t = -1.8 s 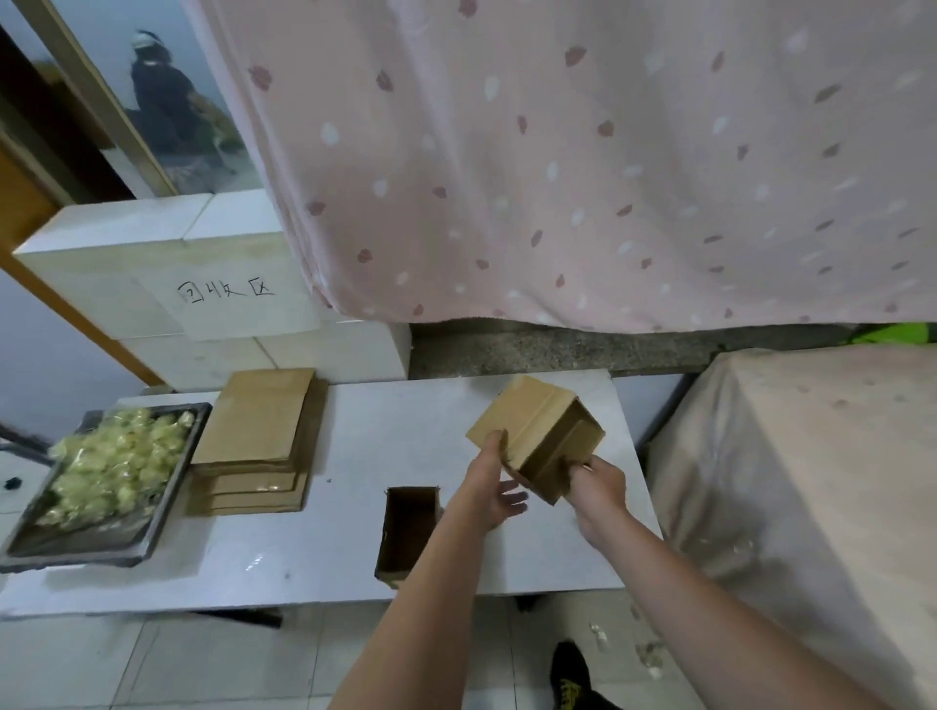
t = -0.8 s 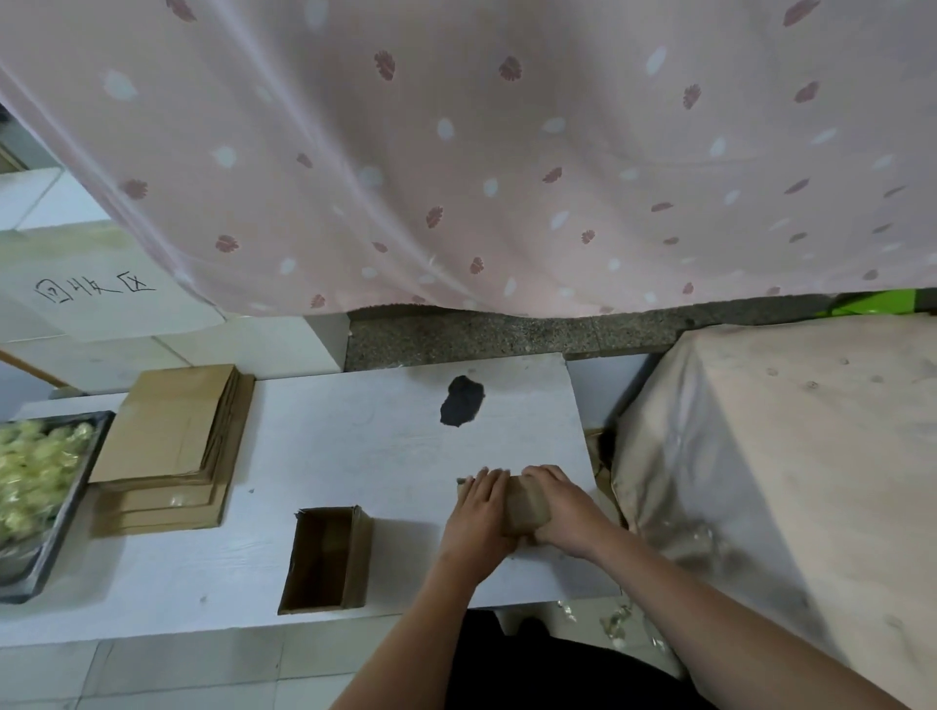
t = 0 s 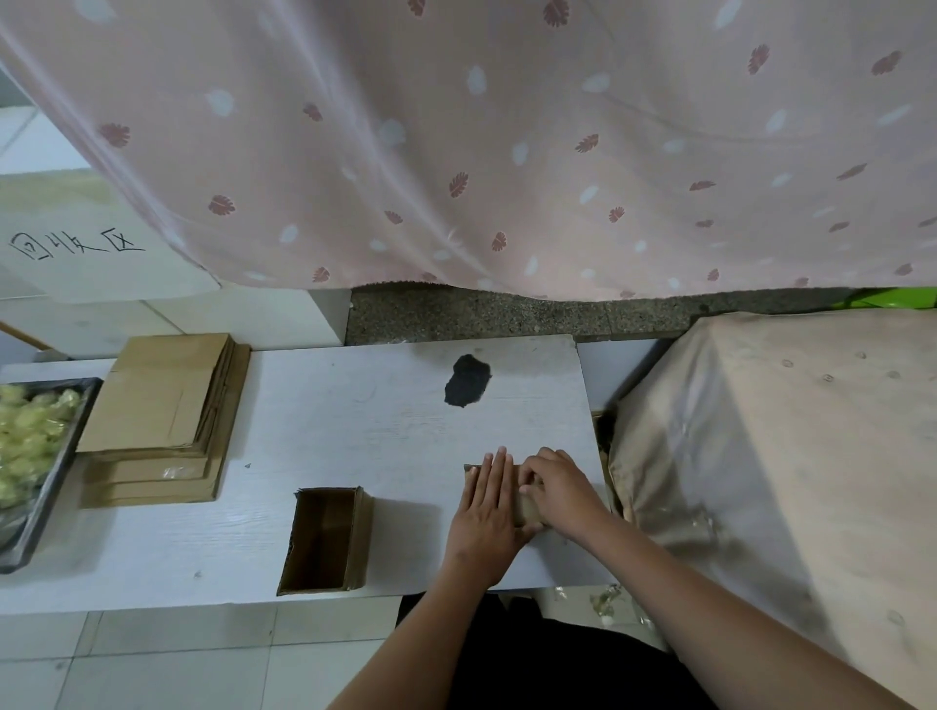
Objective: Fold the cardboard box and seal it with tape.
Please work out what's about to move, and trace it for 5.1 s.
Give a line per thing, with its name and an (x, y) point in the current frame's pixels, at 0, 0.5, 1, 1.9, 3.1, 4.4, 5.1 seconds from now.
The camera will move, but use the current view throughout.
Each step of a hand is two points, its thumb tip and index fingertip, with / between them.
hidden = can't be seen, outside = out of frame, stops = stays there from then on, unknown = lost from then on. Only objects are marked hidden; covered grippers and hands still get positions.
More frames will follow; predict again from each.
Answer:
small brown cardboard box with flaps: (511, 496) (510, 496) (507, 495) (511, 486) (511, 472) (508, 481) (505, 486)
left hand: (538, 517)/(501, 467) (540, 517)/(503, 454) (537, 511)/(500, 452) (535, 505)/(510, 452) (477, 508)/(480, 441) (534, 504)/(494, 444) (524, 496)/(494, 445)
right hand: (522, 487)/(522, 485) (517, 478)/(516, 477) (516, 466)/(512, 462) (564, 465)/(560, 474) (540, 444)/(552, 443) (527, 459)/(523, 460) (515, 466)/(492, 457)

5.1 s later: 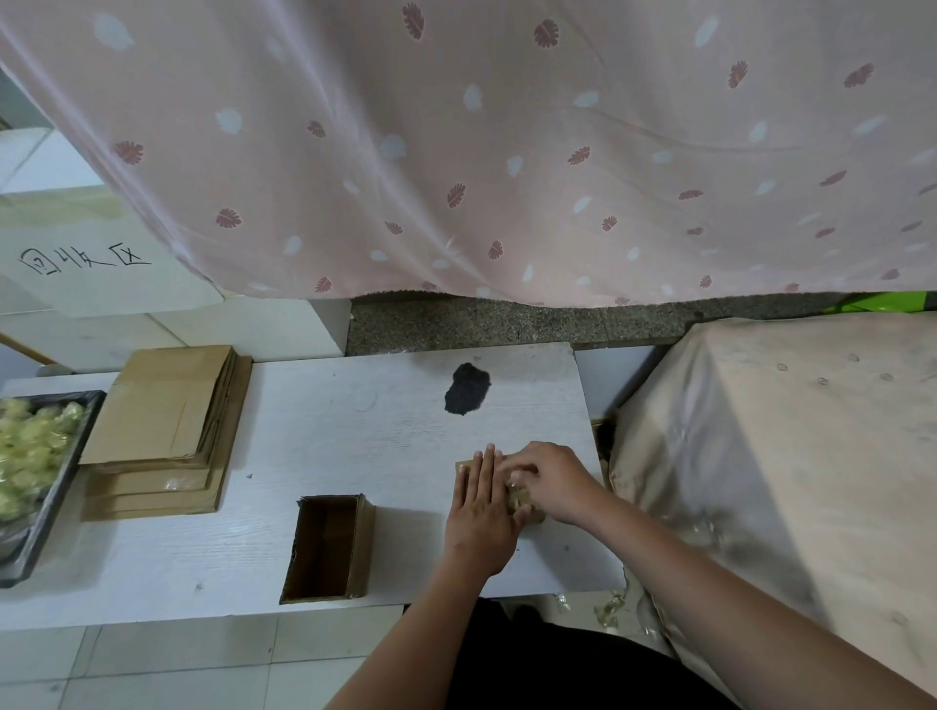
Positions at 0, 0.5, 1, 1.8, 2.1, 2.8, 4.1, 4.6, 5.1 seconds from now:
small brown cardboard box with flaps: (507, 490) (505, 487) (508, 486) (509, 485) (508, 481) (538, 459) (521, 483) (520, 473) (521, 474)
piece of clear yellowish tape: hidden hidden (555, 474) (562, 472) (562, 467) (548, 456) (532, 477) (534, 479) (535, 462)
left hand: (526, 501)/(494, 451) (524, 498)/(492, 449) (526, 498)/(492, 450) (535, 508)/(493, 449) (533, 508)/(493, 445) (541, 491)/(525, 428) (502, 509)/(481, 442) (532, 492)/(494, 443) (527, 488)/(492, 441)
right hand: (516, 471)/(493, 462) (527, 489)/(540, 480) (561, 477)/(573, 467) (575, 477)/(587, 467) (557, 476)/(555, 465) (551, 458)/(561, 449) (532, 484)/(531, 461) (537, 484)/(535, 477) (535, 471)/(536, 451)

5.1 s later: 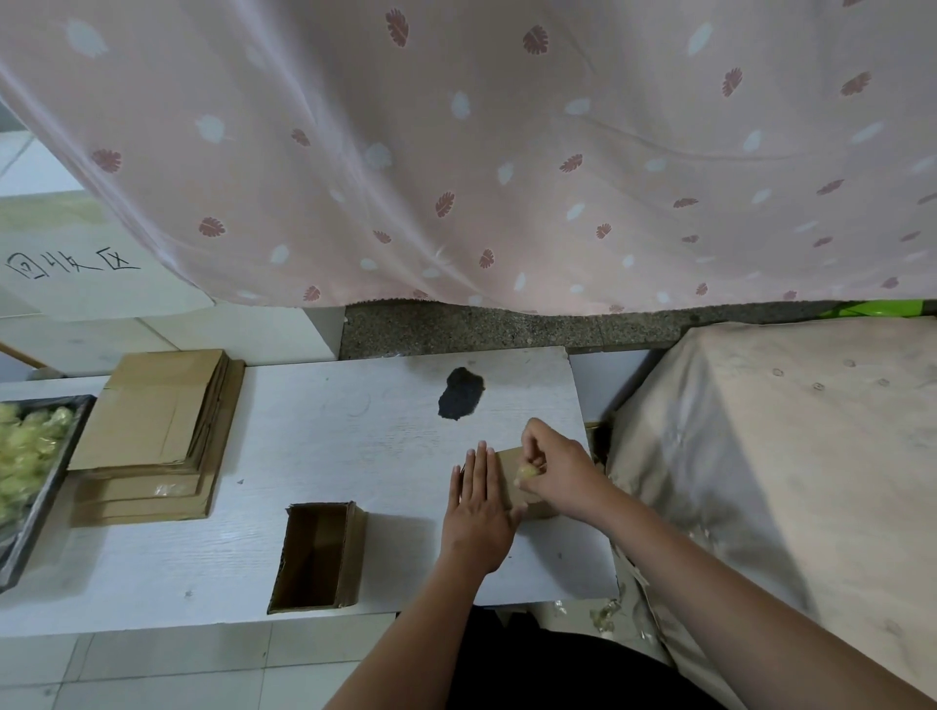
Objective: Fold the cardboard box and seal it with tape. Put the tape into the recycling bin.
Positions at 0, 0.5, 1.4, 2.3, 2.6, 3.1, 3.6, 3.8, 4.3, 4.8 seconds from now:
piece of clear yellowish tape: (527, 471) (543, 477) (349, 483) outside outside outside hidden hidden hidden hidden
left hand: (519, 496)/(484, 448) (521, 499)/(485, 449) (271, 523)/(244, 501) outside outside outside outside outside outside outside
right hand: (527, 480)/(527, 460) (531, 473)/(524, 472) (349, 502)/(342, 486) outside outside outside outside outside outside outside

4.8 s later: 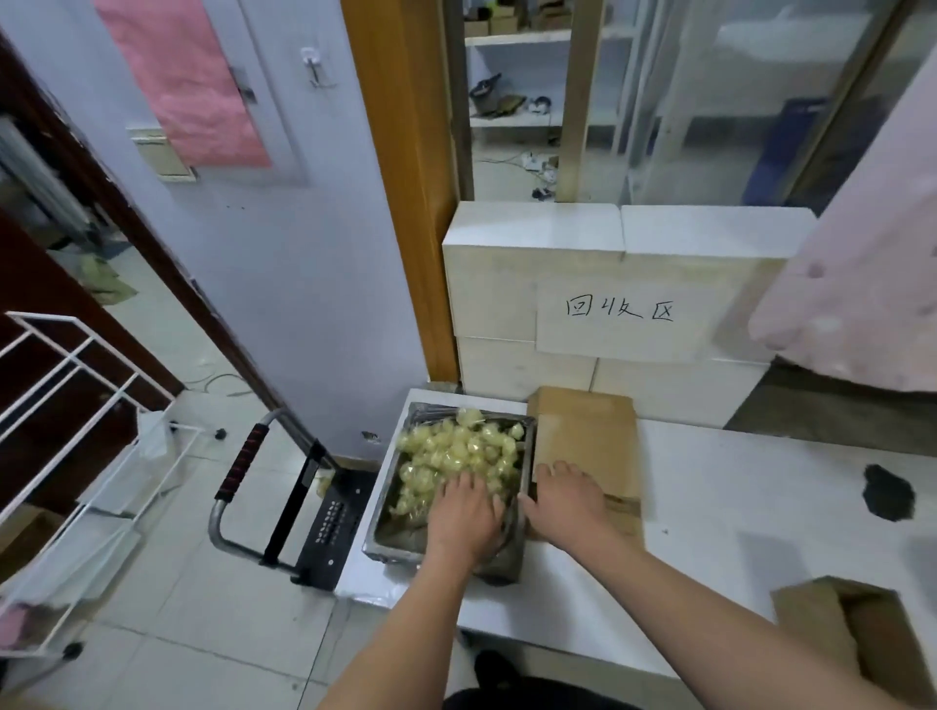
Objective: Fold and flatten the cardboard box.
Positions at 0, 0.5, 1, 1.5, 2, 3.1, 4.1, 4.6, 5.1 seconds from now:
left hand: (493, 492)/(478, 482) (659, 599)/(632, 576) outside/(924, 631) outside outside outside outside outside outside
right hand: (521, 492)/(542, 476) (707, 597)/(730, 579) outside outside outside outside outside outside outside

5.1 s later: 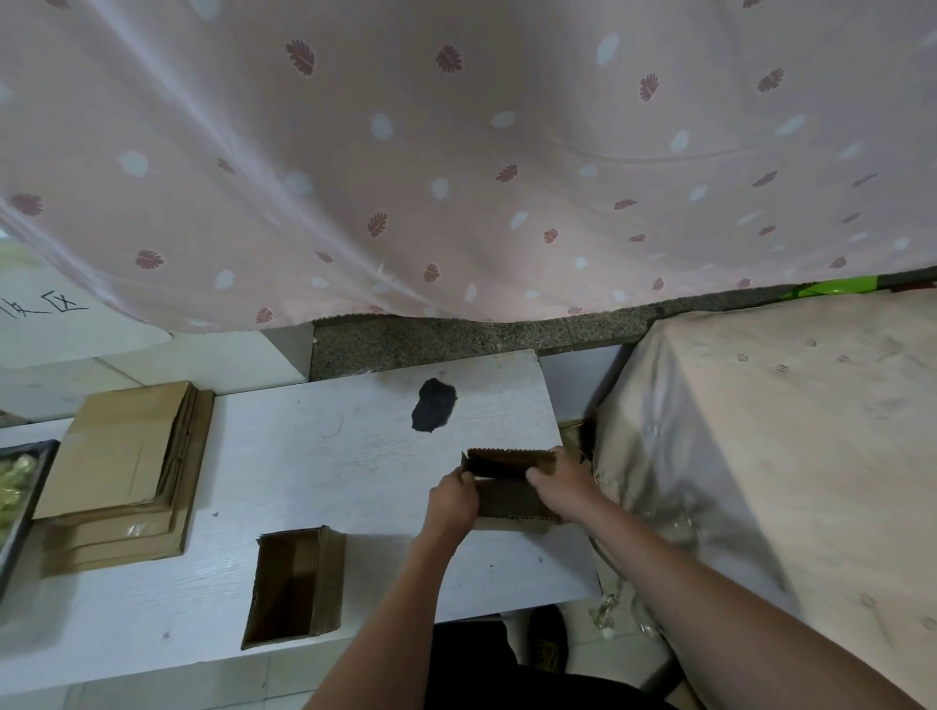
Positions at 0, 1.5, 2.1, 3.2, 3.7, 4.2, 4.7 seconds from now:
small brown cardboard box with flaps: (511, 486) (496, 486) (496, 487) (498, 502) (446, 507) (274, 580) outside
left hand: (463, 472)/(470, 478) (493, 519)/(486, 479) (488, 506)/(472, 475) (468, 517)/(459, 522) (423, 536)/(397, 536) (242, 636)/(214, 642) outside
right hand: (531, 469)/(544, 454) (523, 537)/(522, 546) (500, 498)/(517, 461) (528, 503)/(548, 498) (477, 499)/(481, 480) (320, 550)/(332, 509) outside/(10, 651)

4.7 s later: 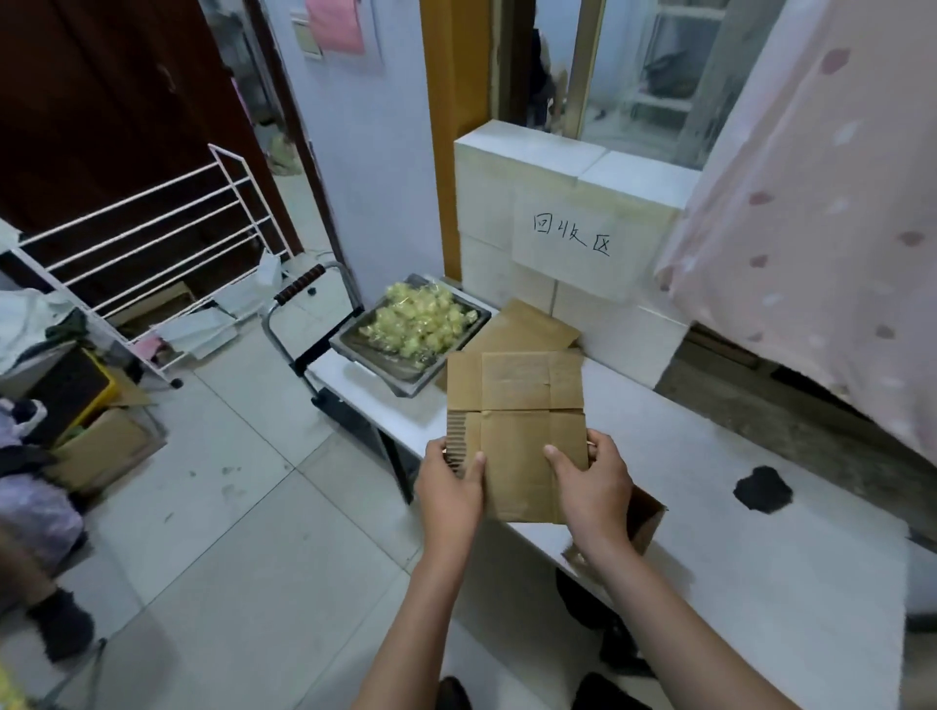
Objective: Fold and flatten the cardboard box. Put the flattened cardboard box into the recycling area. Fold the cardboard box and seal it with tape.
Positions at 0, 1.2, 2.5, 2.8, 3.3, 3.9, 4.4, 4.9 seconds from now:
small brown cardboard box with flaps: (517, 435) (498, 307) (519, 333) stops
left hand: (478, 450)/(458, 438) (472, 309)/(462, 308) (508, 335)/(519, 313) (514, 339)/(517, 322) (516, 338)/(519, 318) (514, 328)/(514, 317) (473, 399)/(476, 389) (517, 473)/(528, 451)
right hand: (550, 443)/(569, 431) (516, 316)/(534, 318) (532, 345)/(562, 334) (525, 343)/(549, 335) (523, 340)/(547, 331) (530, 341)/(555, 345) (494, 402)/(525, 410) (531, 481)/(568, 498)

